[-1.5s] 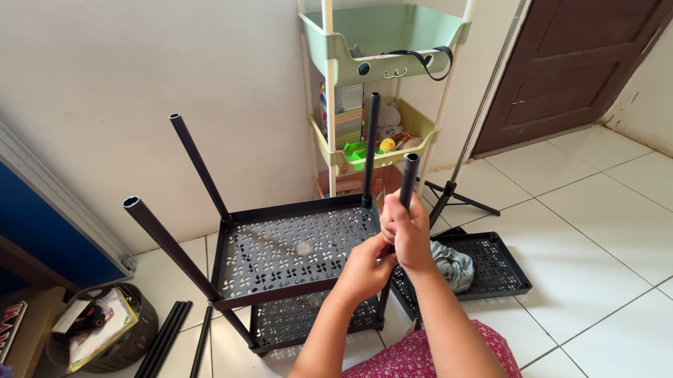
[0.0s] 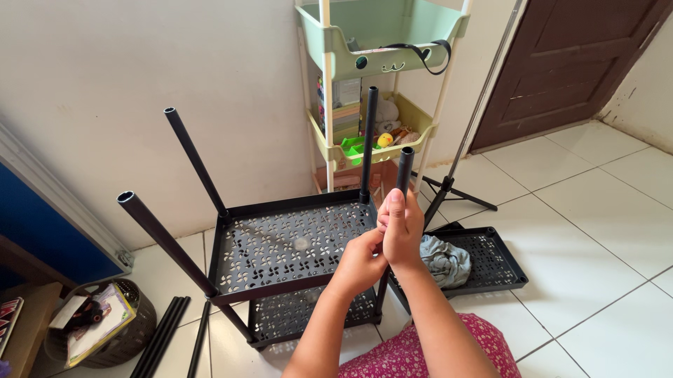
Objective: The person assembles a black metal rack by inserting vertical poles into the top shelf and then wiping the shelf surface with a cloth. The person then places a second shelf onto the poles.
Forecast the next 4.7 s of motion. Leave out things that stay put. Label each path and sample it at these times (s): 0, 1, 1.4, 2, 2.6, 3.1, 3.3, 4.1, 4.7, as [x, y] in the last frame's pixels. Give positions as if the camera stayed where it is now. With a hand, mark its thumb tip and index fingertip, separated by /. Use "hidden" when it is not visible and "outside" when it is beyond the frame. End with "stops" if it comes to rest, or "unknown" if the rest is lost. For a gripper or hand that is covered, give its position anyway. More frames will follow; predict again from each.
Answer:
right hand: [398, 192]/[389, 206] [401, 191]/[392, 213] [403, 193]/[392, 215] [404, 198]/[392, 202] [403, 198]/[388, 209] [403, 198]/[389, 209] [403, 198]/[388, 211] [407, 197]/[388, 214] [414, 198]/[392, 216]

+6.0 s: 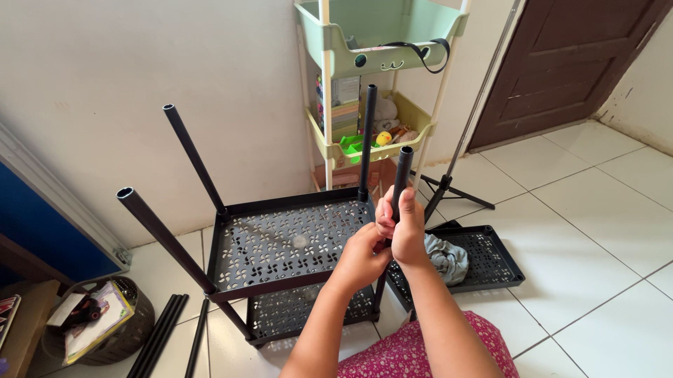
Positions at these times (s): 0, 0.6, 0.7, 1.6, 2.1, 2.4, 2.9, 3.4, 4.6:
left hand: [391, 251]/[393, 235] [391, 249]/[389, 238] [391, 248]/[391, 234] [389, 249]/[388, 236] [388, 248]/[387, 236] [389, 250]/[387, 235] [283, 236]/[273, 222] [186, 219]/[182, 225] [187, 220]/[185, 231]
right hand: [413, 191]/[390, 214] [384, 199]/[389, 194] [367, 195]/[383, 201] [380, 183]/[379, 209] [376, 187]/[378, 210] stops

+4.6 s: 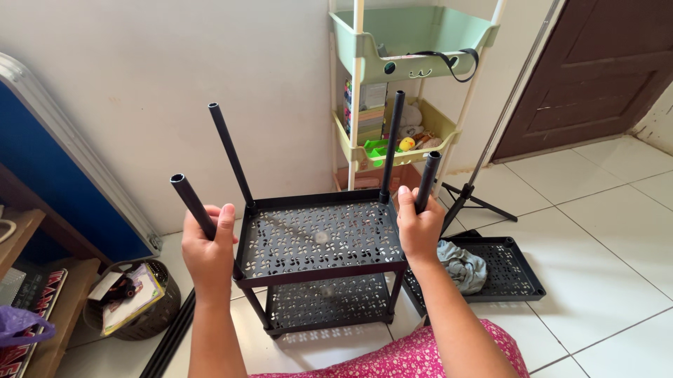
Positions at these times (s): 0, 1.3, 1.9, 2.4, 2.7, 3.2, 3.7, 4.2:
left hand: [227, 207]/[224, 218] [232, 211]/[233, 236] [221, 209]/[225, 221] [217, 220]/[214, 227] [218, 215]/[217, 231] [224, 212]/[226, 230] stops
right hand: [403, 188]/[408, 212] [400, 191]/[406, 215] [420, 195]/[416, 199] [414, 196]/[409, 206] [416, 195]/[411, 206] [417, 193]/[410, 205] [407, 188]/[408, 212] [407, 200]/[402, 219]

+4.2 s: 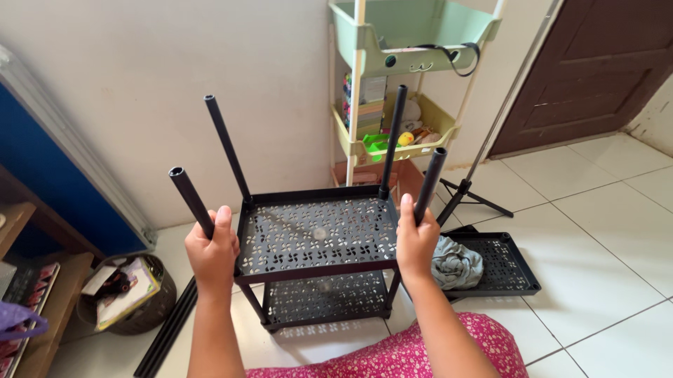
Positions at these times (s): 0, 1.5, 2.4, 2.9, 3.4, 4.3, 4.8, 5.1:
left hand: [225, 210]/[224, 231] [385, 164]/[386, 152] [387, 174]/[386, 163] [386, 173]/[377, 167] [386, 171]/[381, 162] [385, 173]/[385, 161] [384, 174]/[380, 165] [384, 175]/[377, 165]
right hand: [406, 200]/[401, 219] [388, 122]/[382, 130] [390, 121]/[385, 133] [390, 125]/[380, 133] [387, 128]/[381, 128] [389, 124]/[383, 135] [394, 123]/[385, 136] [393, 119]/[385, 135]

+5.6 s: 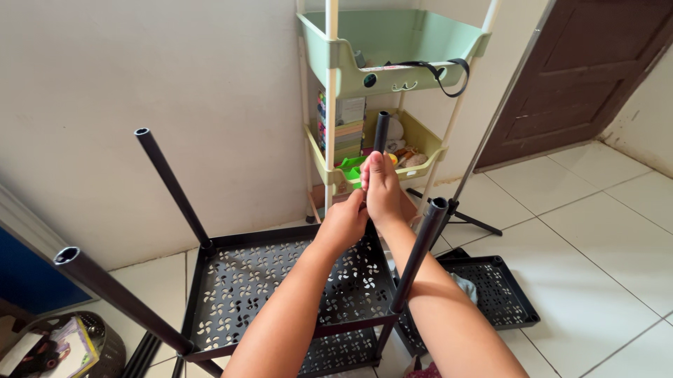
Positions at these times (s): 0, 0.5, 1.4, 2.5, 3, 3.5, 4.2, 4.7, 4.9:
left hand: [368, 210]/[364, 200] [371, 212]/[364, 198] [311, 211]/[316, 196] [192, 223]/[173, 204] [195, 224]/[176, 208] [199, 220]/[173, 208] [199, 223]/[176, 210] [206, 227]/[187, 218] [204, 228]/[187, 221]
right hand: [378, 155]/[368, 172] [382, 150]/[371, 174] [495, 151]/[504, 128] [225, 247]/[220, 218] [217, 265]/[216, 232] [216, 273]/[217, 233] [220, 268]/[218, 235] [158, 196]/[167, 151] [160, 187]/[155, 163]

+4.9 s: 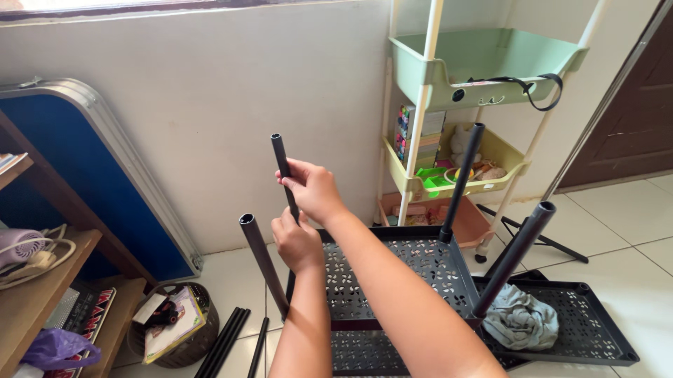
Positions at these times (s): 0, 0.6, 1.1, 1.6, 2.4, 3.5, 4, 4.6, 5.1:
left hand: [303, 216]/[291, 209] [302, 215]/[285, 203] [316, 216]/[286, 204] [308, 213]/[266, 203] [501, 293]/[499, 268] [514, 276]/[512, 290] [516, 275]/[513, 290] [513, 275]/[506, 293] [508, 278]/[500, 294]
right hand: [281, 178]/[278, 158] [276, 182]/[281, 164] [277, 180]/[282, 166] [290, 216]/[299, 182] [541, 196]/[522, 200] [535, 196]/[520, 222] [542, 195]/[529, 223] [546, 197]/[526, 223] [537, 199]/[527, 225]

